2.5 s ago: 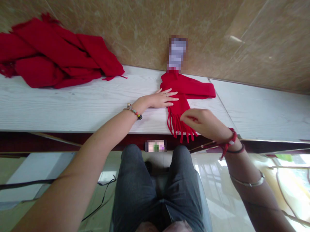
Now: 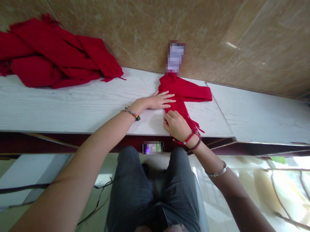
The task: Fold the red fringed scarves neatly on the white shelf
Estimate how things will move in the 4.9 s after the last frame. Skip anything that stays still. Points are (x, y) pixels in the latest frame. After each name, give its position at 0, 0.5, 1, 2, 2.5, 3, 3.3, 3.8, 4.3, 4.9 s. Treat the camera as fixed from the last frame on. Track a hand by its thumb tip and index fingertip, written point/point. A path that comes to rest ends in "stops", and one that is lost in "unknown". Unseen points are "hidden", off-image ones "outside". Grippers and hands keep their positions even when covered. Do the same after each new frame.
right hand: (166, 119)/(165, 121) (173, 120)/(172, 123) (172, 133)/(174, 138) (185, 119)/(183, 121) (197, 124)/(194, 128) (184, 130)/(177, 124) (191, 120)/(185, 117) (179, 129)/(173, 123) (173, 123)/(171, 113) (185, 129)/(180, 123)

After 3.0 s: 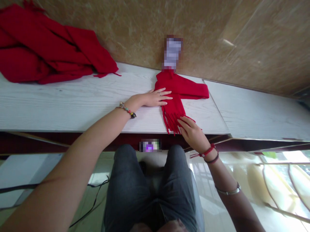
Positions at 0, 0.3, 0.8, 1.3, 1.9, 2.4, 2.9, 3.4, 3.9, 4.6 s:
right hand: (181, 128)/(174, 121) (188, 118)/(182, 115) (176, 127)/(170, 121) (170, 121)/(167, 111) (182, 127)/(177, 120) (180, 123)/(180, 127) (165, 124)/(166, 126) (163, 116)/(162, 117) (168, 118)/(166, 121) (166, 119)/(166, 124)

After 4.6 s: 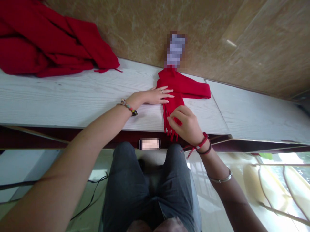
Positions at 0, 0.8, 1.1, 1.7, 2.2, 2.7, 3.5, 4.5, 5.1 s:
left hand: (169, 103)/(174, 97) (169, 102)/(174, 98) (166, 93)/(171, 84) (169, 108)/(175, 108) (167, 92)/(172, 86) (159, 89)/(165, 89) (167, 90)/(168, 89) (156, 94)/(171, 92) (160, 92)/(169, 91)
right hand: (168, 117)/(168, 122) (179, 122)/(178, 114) (188, 97)/(188, 91) (190, 91)/(194, 85) (189, 92)/(191, 84) (189, 97)/(183, 87) (194, 93)/(187, 86) (203, 98)/(196, 88) (200, 98)/(193, 86)

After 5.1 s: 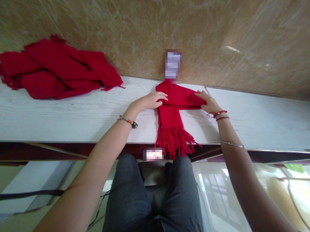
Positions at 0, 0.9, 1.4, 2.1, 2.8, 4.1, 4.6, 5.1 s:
red fringed scarf: (173, 104) (174, 106) (174, 106) (174, 105) (169, 109) (170, 110) (171, 111) (173, 111)
left hand: (160, 104)/(169, 102) (173, 111)/(177, 104) (172, 112)/(176, 104) (171, 110)/(172, 98) (161, 94)/(158, 86) (167, 98)/(171, 97) (170, 101)/(173, 98) (169, 121)/(173, 119)
right hand: (201, 106)/(193, 94) (198, 98)/(196, 90) (201, 101)/(199, 94) (187, 102)/(183, 96) (197, 97)/(202, 89) (184, 102)/(182, 99) (184, 101)/(183, 98) (188, 99)/(186, 97)

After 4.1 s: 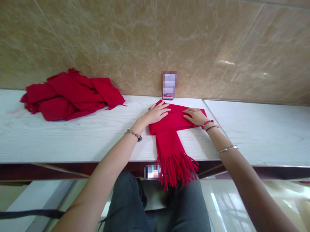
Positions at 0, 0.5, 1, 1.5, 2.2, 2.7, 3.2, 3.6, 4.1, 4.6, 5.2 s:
left hand: (166, 114)/(170, 112) (169, 116)/(172, 113) (168, 136)/(173, 134) (168, 134)/(175, 128) (159, 131)/(167, 129) (157, 131)/(166, 135) (156, 133)/(164, 136) (158, 137)/(163, 141) (160, 140)/(166, 141) (164, 140)/(169, 139) (166, 140)/(172, 130)
right hand: (183, 116)/(181, 113) (183, 115)/(182, 112) (187, 113)/(185, 111) (187, 112)/(185, 110) (175, 121)/(169, 116) (175, 125)/(169, 120) (178, 123)/(172, 117) (178, 122)/(174, 118) (178, 142)/(181, 145) (179, 139)/(178, 129) (181, 133)/(177, 123)

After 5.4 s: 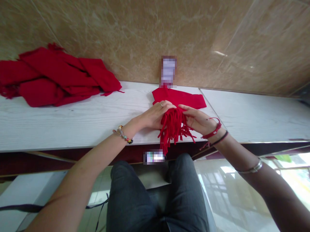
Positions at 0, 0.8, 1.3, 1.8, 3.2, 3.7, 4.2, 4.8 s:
red fringed scarf: (175, 104) (171, 108) (171, 109) (171, 109) (174, 108) (173, 108) stops
left hand: (170, 125)/(176, 112) (163, 127)/(161, 131) (160, 117)/(166, 120) (160, 122)/(165, 126) (168, 121)/(173, 113) (167, 120)/(173, 111) unknown
right hand: (181, 113)/(178, 106) (177, 133)/(172, 126) (176, 127)/(171, 120) (174, 128)/(171, 122) (167, 137)/(161, 132) (169, 144)/(155, 141) (169, 154)/(158, 147) (163, 153)/(154, 143)

